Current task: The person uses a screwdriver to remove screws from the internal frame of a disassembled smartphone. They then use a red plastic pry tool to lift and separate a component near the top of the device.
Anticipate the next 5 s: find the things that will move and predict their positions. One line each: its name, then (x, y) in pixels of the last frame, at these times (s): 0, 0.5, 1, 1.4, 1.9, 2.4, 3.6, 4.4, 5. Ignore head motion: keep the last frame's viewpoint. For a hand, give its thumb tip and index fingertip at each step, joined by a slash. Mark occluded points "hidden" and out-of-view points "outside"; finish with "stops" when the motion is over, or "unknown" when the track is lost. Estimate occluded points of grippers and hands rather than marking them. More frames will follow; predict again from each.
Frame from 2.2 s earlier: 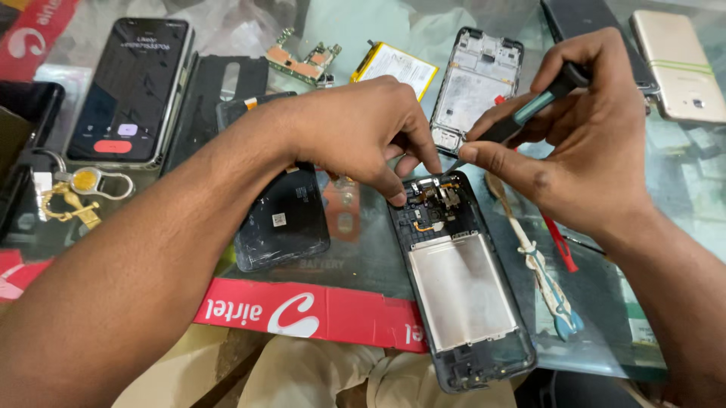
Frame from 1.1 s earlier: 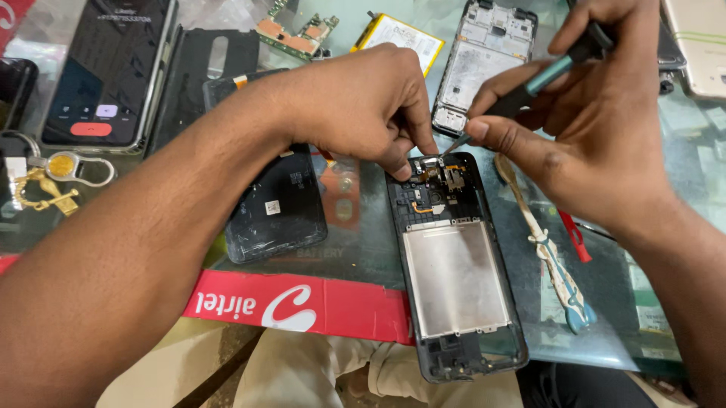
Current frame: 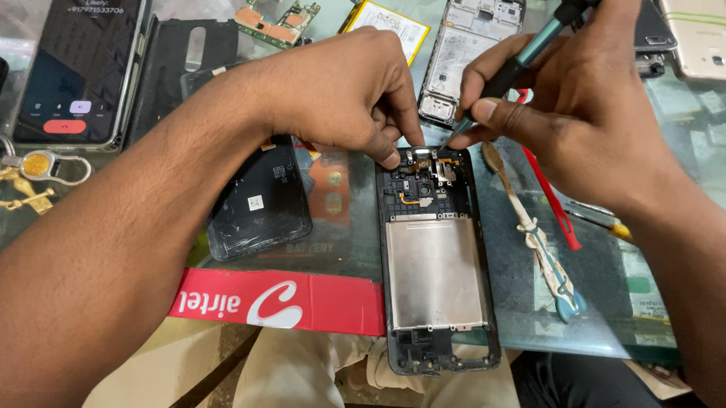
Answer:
black and teal precision screwdriver: (517, 65) (513, 67) (510, 66) (513, 67) (506, 68) (506, 73) (511, 83) stops
left hand: (387, 159)/(410, 139) (389, 160)/(409, 140) (388, 157)/(402, 141) (407, 159)/(406, 141) (406, 158)/(403, 140) (406, 155)/(403, 140) (426, 107)/(417, 97) outside/(12, 127) outside
right hand: (490, 99)/outside (485, 100)/outside (482, 101)/outside (486, 100)/outside (480, 108)/outside (477, 111)/outside (484, 118)/(527, 17) (486, 115)/(521, 30) (490, 118)/(521, 32)

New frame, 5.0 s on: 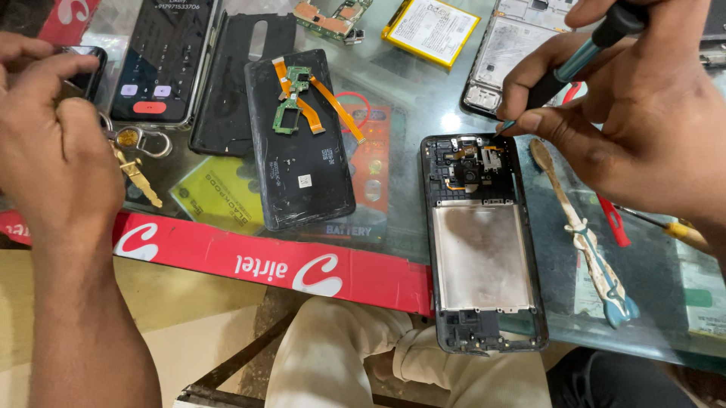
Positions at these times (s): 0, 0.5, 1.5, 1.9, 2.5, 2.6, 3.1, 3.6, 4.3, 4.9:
left hand: (74, 140)/(100, 97) (99, 121)/(76, 59) (155, 124)/(139, 44) (159, 117)/(139, 45) (115, 127)/(48, 46) (115, 129)/(59, 53) (139, 114)/(80, 60) (133, 101)/(80, 54) (443, 149)/(470, 111) (428, 158)/(468, 127)
right hand: (540, 107)/(580, 19) (534, 110)/(579, 18) (538, 109)/(577, 20) (538, 112)/(580, 22) (540, 110)/(575, 19) (540, 109)/(574, 14) (541, 111)/(573, 17) (537, 111)/(577, 16) (538, 117)/(582, 23) (521, 112)/(584, 9)

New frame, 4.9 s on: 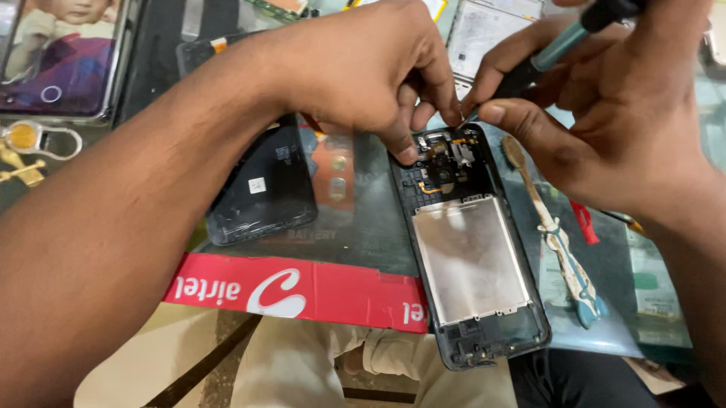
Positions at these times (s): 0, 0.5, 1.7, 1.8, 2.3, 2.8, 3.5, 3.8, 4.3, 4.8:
black and teal precision screwdriver: (538, 62) (559, 42) (539, 63) (537, 61) (532, 61) (539, 54) (510, 84) (499, 99) (497, 107) (498, 105)
left hand: (398, 159)/(440, 124) (403, 158)/(431, 125) (404, 156)/(431, 127) (404, 158)/(430, 126) (407, 161)/(431, 132) (395, 153)/(435, 129) (385, 156)/(441, 127) (378, 152)/(434, 122) (382, 154)/(433, 122) (386, 153)/(439, 119)
right hand: (500, 109)/outside (513, 83)/outside (487, 103)/(583, 4) (493, 101)/(580, 19) (484, 102)/(572, 11) (499, 98)/outside (476, 124)/(556, 40) (474, 134)/(544, 65) (461, 141)/(523, 75) (461, 135)/(523, 75)

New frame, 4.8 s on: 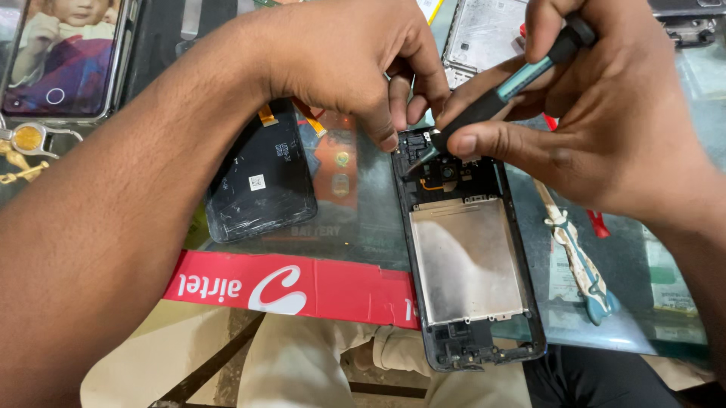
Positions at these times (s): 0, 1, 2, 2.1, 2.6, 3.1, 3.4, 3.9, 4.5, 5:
black and teal precision screwdriver: (500, 94) (501, 79) (507, 127) (502, 118) (502, 116) (501, 115) (501, 117) (501, 111) (490, 115) (486, 107)
black phone frame with silver battery bay: (466, 247) (461, 250) (463, 246) (462, 246) (461, 246) (460, 247) (465, 244) (466, 243) (457, 232) (458, 229)
left hand: (386, 147)/(441, 111) (382, 182)/(436, 132) (371, 157)/(468, 119) (371, 154)/(466, 117) (368, 154)/(461, 117) (369, 151)/(459, 116) (371, 153)/(465, 115) (374, 155)/(469, 115) (368, 133)/(451, 112) (372, 147)/(454, 109)
right hand: (462, 127)/(527, 61) (465, 113)/(527, 52) (486, 143)/(489, 119) (483, 139)/(482, 113) (478, 136)/(485, 111) (483, 140)/(487, 115) (479, 138)/(487, 112) (476, 128)/(484, 97) (466, 127)/(482, 97) (469, 126)/(471, 94)

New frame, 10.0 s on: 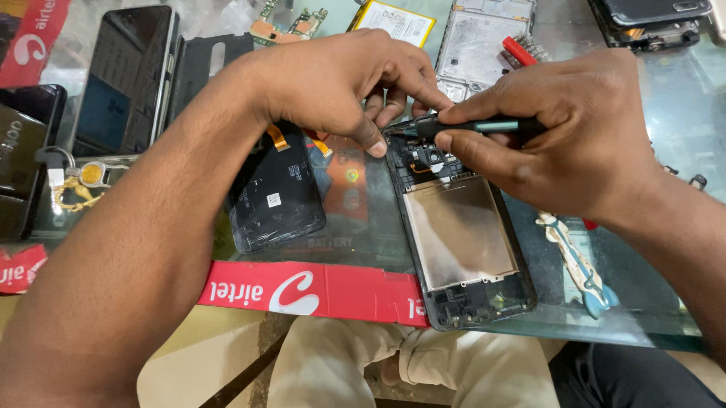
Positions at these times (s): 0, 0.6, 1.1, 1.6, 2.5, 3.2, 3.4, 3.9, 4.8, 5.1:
right hand: (445, 137)/(454, 113) (446, 137)/(458, 113) (446, 137)/(455, 113) (442, 139)/(453, 116) (445, 139)/(454, 116) (443, 140)/(451, 114) (445, 137)/(455, 112) (450, 128)/(460, 103) (443, 131)/(458, 110) (451, 124)/(466, 104)

